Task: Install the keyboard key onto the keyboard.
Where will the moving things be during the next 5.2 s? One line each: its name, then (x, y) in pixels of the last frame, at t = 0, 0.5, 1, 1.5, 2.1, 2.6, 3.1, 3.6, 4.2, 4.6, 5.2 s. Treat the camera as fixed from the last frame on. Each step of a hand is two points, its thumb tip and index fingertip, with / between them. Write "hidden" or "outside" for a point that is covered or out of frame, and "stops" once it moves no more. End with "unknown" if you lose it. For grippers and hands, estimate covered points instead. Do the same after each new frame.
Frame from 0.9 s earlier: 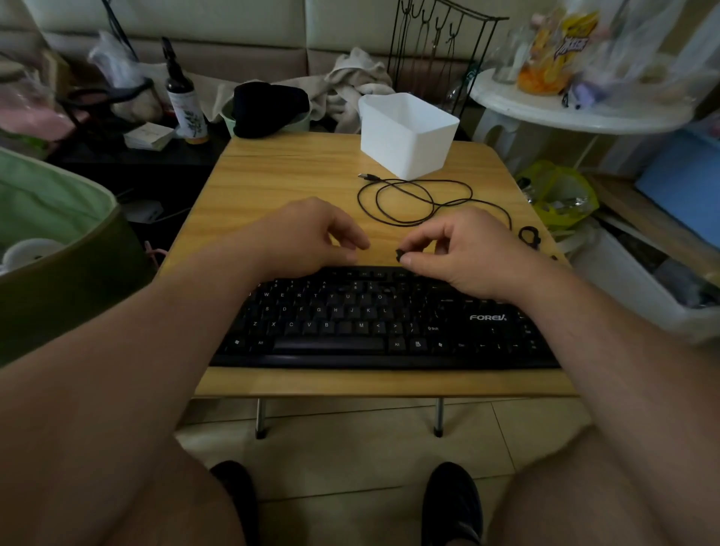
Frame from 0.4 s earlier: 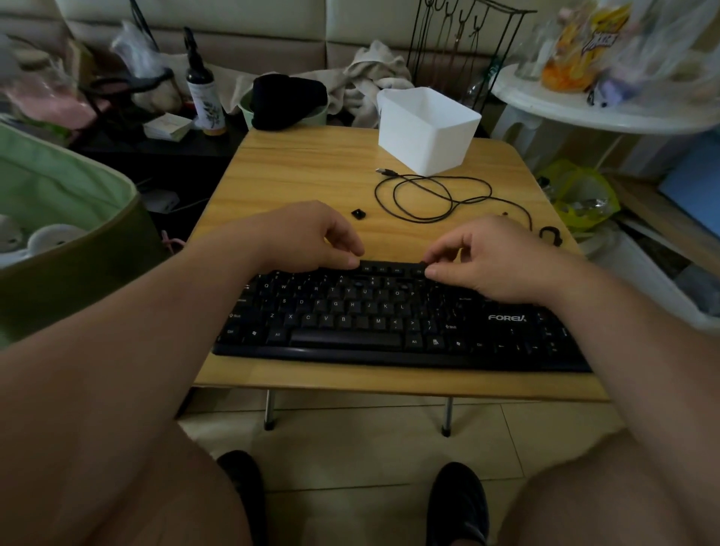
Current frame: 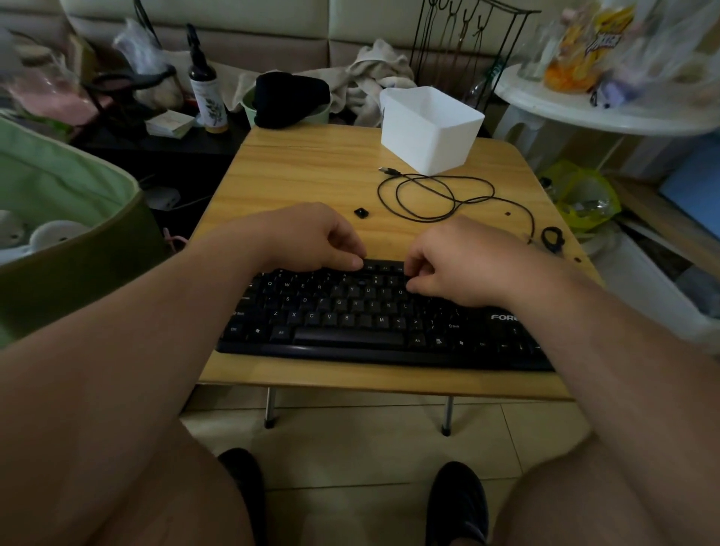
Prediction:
small black keycap: (361, 213) (361, 213) (361, 213) (361, 213) (383, 223) (404, 233) (414, 237) (406, 224) (387, 207) (377, 217) (376, 220)
left hand: (358, 263)/(366, 256) (352, 262)/(361, 256) (351, 262)/(360, 257) (351, 241)/(352, 248) (365, 222)/(371, 222) (395, 227)/(408, 230) (401, 244)/(420, 236) (398, 227)/(409, 230) (378, 219)/(385, 225) (370, 220)/(376, 231) (366, 228)/(369, 229)
right hand: (405, 283)/(405, 277) (415, 278)/(410, 278) (403, 283)/(404, 276) (400, 280)/(424, 274) (404, 238)/(424, 249) (402, 248)/(407, 218) (413, 252)/(413, 231) (402, 235)/(404, 220) (386, 216)/(384, 203) (375, 227)/(373, 214) (375, 230)/(378, 219)

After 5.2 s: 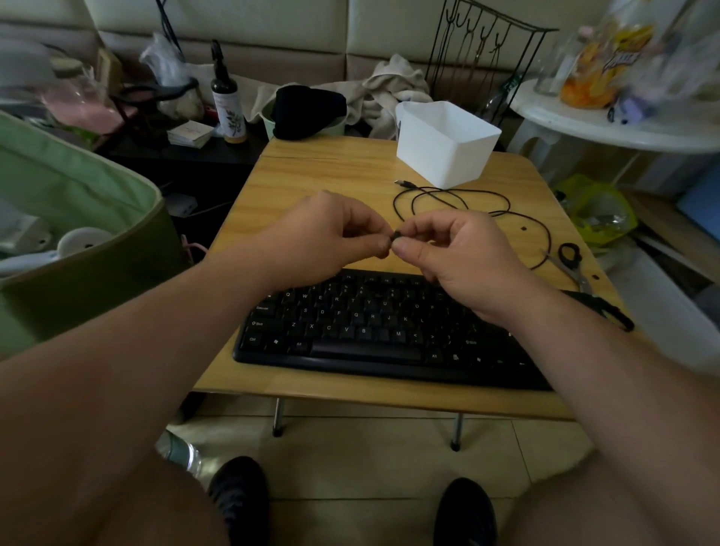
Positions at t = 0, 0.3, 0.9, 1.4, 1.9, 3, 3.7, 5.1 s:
small black keycap: (396, 235) (406, 280) hidden hidden hidden hidden hidden hidden
black wired keyboard: (425, 328) (425, 328) (425, 328) (425, 328) (425, 328) (425, 328) (427, 326) (399, 246)
left hand: (385, 242)/(388, 244) (320, 257)/(322, 259) (300, 259)/(298, 264) (301, 259)/(299, 265) (300, 259)/(298, 266) (299, 257)/(298, 265) (296, 350)/(259, 267) (403, 289)/(407, 242)
right hand: (395, 245)/(398, 234) (400, 291)/(406, 283) (374, 298)/(374, 286) (374, 295)/(374, 289) (376, 297)/(374, 287) (376, 277)/(384, 282) (594, 362)/(625, 363) (398, 290)/(406, 242)

